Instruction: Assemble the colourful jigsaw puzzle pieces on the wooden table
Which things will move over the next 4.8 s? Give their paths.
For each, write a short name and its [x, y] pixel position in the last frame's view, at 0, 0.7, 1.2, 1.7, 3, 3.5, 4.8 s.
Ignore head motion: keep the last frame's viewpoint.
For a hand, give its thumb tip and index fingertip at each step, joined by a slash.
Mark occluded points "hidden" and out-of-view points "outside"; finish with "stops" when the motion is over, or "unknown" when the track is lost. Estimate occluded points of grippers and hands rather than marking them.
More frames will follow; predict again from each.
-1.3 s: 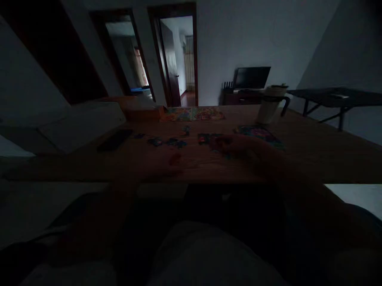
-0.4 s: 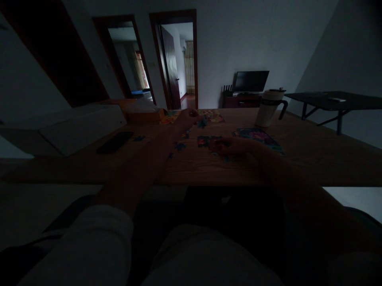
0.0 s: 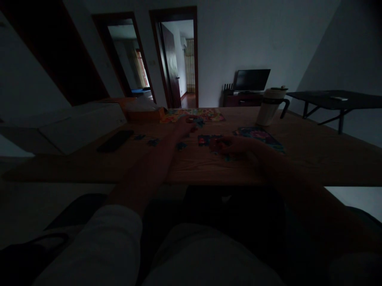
light blue patterned jigsaw piece: [199, 123] [202, 138] [197, 147] [202, 161] stops
red and teal jigsaw piece: [168, 154] [168, 154] [168, 154] [168, 154] [168, 154] [168, 154] [211, 152]
left hand: [197, 124]/[197, 117] [197, 138]/[203, 135] [194, 152]/[198, 147] [190, 141]/[192, 141] [162, 144]/[160, 136] [183, 132]/[184, 128] [207, 146]/[210, 144]

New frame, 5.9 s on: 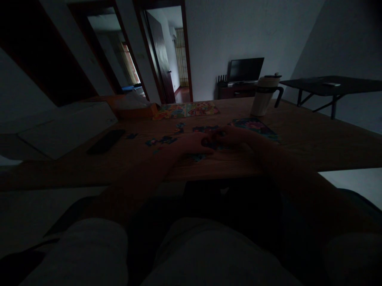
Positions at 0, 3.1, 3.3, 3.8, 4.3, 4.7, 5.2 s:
left hand: [214, 153]/[211, 147] [215, 139]/[222, 137] [213, 140]/[219, 138] [209, 139]/[213, 138] [206, 137]/[210, 136] [201, 138]/[202, 136] [201, 137]/[203, 137]
right hand: [217, 141]/[211, 141] [232, 139]/[230, 138] [232, 137]/[230, 139] [234, 139]/[233, 139] [233, 139]/[232, 139] [250, 120]/[247, 119] [233, 138]/[232, 139]

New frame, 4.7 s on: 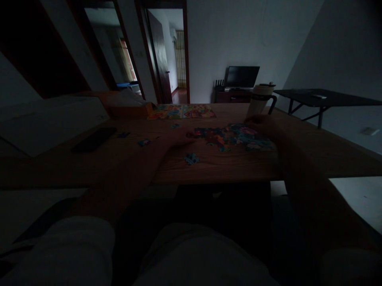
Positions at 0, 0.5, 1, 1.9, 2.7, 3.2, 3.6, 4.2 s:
left hand: [195, 140]/[196, 139] [196, 139]/[198, 140] [196, 140]/[199, 139] [199, 140]/[201, 140] [200, 142]/[203, 141] [201, 141]/[204, 141] [202, 142]/[204, 140] [203, 141]/[205, 137]
right hand: [244, 126]/[241, 124] [227, 143]/[226, 143] [228, 143]/[228, 142] [229, 143]/[230, 141] unknown

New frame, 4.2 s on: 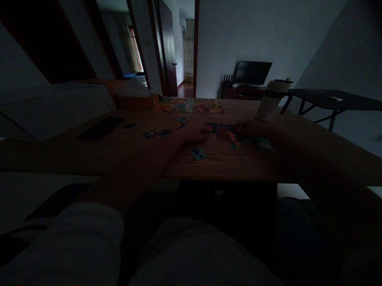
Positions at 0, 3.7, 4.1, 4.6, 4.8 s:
large blue and pink assembled puzzle section: [254, 137] [244, 137] stops
left hand: [209, 137]/[211, 133] [211, 135]/[211, 134] [205, 133]/[204, 135] stops
right hand: [235, 132]/[232, 129] [228, 119]/[228, 123] [236, 145]/[230, 137] [223, 131]/[231, 135] [229, 138]/[231, 137]

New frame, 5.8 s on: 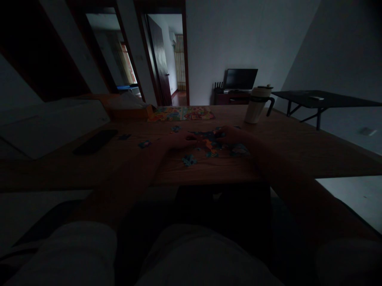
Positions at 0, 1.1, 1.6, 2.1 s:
left hand: [198, 142]/[199, 140] [197, 144]/[199, 141] [197, 144]/[199, 141] [190, 141]/[191, 139]
right hand: [216, 141]/[214, 141] [219, 132]/[218, 130] [218, 140]/[214, 138] [222, 136]/[225, 133]

